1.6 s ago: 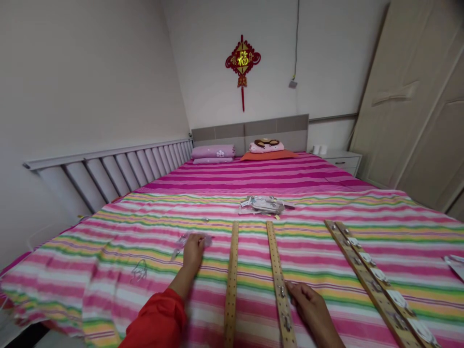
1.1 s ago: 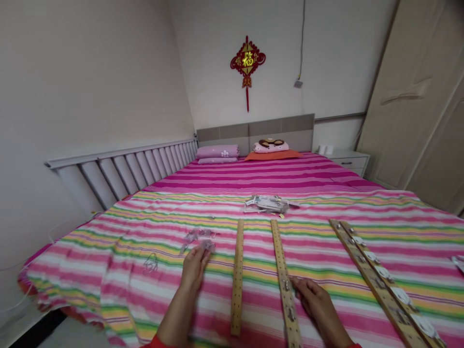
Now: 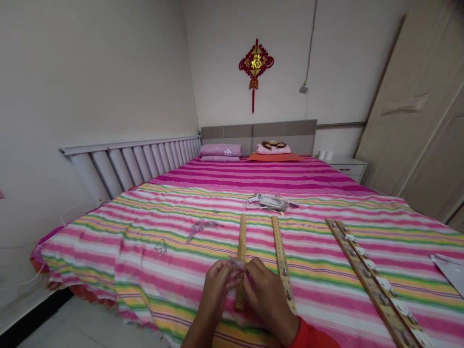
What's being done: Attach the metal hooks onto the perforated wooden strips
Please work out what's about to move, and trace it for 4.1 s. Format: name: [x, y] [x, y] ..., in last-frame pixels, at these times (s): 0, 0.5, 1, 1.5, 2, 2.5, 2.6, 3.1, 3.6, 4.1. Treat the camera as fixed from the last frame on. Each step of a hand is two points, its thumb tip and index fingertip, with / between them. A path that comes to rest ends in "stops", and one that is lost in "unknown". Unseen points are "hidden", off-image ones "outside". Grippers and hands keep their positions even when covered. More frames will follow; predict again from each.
metal hook with clear adhesive pad: [239, 265] [246, 255] [265, 249] [272, 257] [271, 267] [285, 266] [285, 266] [284, 271] [284, 248] [285, 245]
metal hook with clear adhesive pad: [234, 265] [235, 259] [221, 252] [215, 256] stops
left hand: [234, 263]/[230, 268] [233, 261]/[227, 265] [217, 252]/[216, 254] [207, 255]/[207, 254] [260, 266]/[274, 259] [276, 275]/[281, 268] [277, 271]/[281, 264] [286, 265]/[283, 272] [283, 244]/[276, 250] [285, 243]/[280, 246]
right hand: [249, 274]/[243, 278] [256, 255]/[258, 260] [272, 253]/[272, 256] [289, 262]/[276, 260] [286, 272]/[275, 266] [299, 273]/[287, 265] [298, 273]/[287, 265] [303, 276]/[290, 268] [297, 249]/[294, 254] [290, 243]/[293, 251]

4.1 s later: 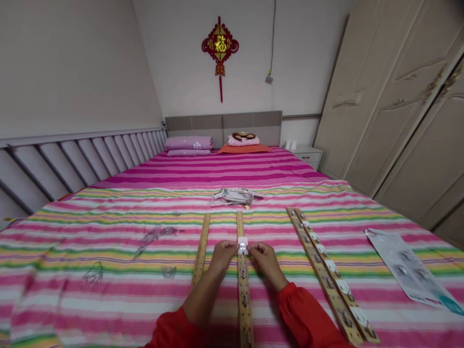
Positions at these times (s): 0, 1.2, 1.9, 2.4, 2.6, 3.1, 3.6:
metal hook with clear adhesive pad: [169, 272] [169, 272] [169, 272] [169, 272] [167, 275] [178, 285] [237, 316]
left hand: [243, 244]/[239, 249] [239, 248]/[236, 249] [235, 248]/[232, 252] [161, 272]/[168, 262] [157, 278]/[166, 269] [164, 293]/[173, 290] [212, 325]/[226, 331]
right hand: [247, 245]/[251, 252] [246, 247]/[250, 255] [249, 248]/[253, 259] [258, 252]/[257, 263] [259, 261]/[260, 269] [236, 291]/[239, 299] [252, 296]/[250, 307]

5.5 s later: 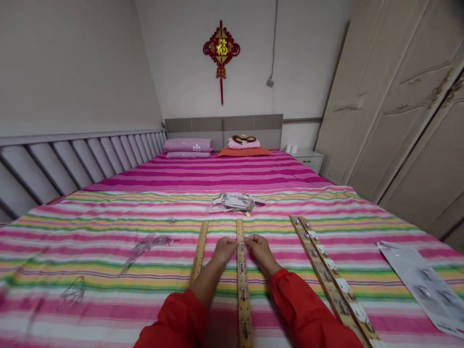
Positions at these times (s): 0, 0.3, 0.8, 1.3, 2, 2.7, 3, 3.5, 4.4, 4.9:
metal hook with clear adhesive pad: hidden hidden hidden hidden hidden hidden [156, 246] [160, 258] outside outside
left hand: [238, 244]/[235, 246] [238, 245]/[236, 245] [237, 246]/[235, 246] [237, 247]/[240, 240] [228, 246]/[230, 241] [165, 244]/[164, 246] [158, 245]/[160, 249] [150, 269]/[149, 269] outside outside
right hand: [244, 237]/[248, 243] [243, 238]/[248, 244] [243, 238]/[248, 245] [244, 238]/[249, 244] [251, 237]/[250, 249] [251, 251]/[252, 263] [252, 251]/[252, 262] [255, 250]/[253, 260] outside outside

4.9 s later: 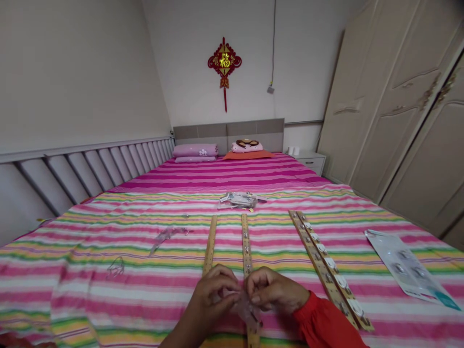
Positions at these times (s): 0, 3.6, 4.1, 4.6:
left hand: [239, 296]/[240, 293] [242, 246]/[241, 246] [239, 263]/[238, 260] [237, 234]/[237, 230]
right hand: [254, 303]/[254, 302] [259, 252]/[257, 255] [259, 270]/[256, 264] [255, 243]/[257, 244]

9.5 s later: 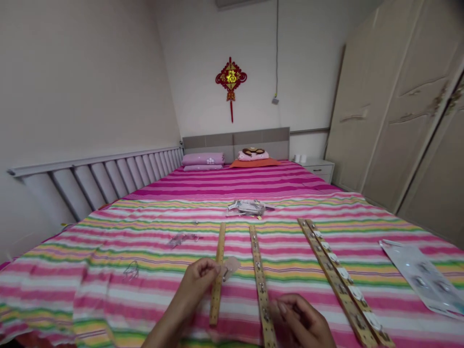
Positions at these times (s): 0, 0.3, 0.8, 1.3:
metal hook with clear adhesive pad: [228, 269] [258, 275] [263, 266] [254, 229]
left hand: [221, 268]/[218, 273] [251, 277]/[249, 285] [261, 270]/[257, 276] [252, 228]/[251, 231]
right hand: [282, 304]/[279, 304] [274, 289]/[270, 290] [269, 265]/[273, 274] [259, 229]/[261, 233]

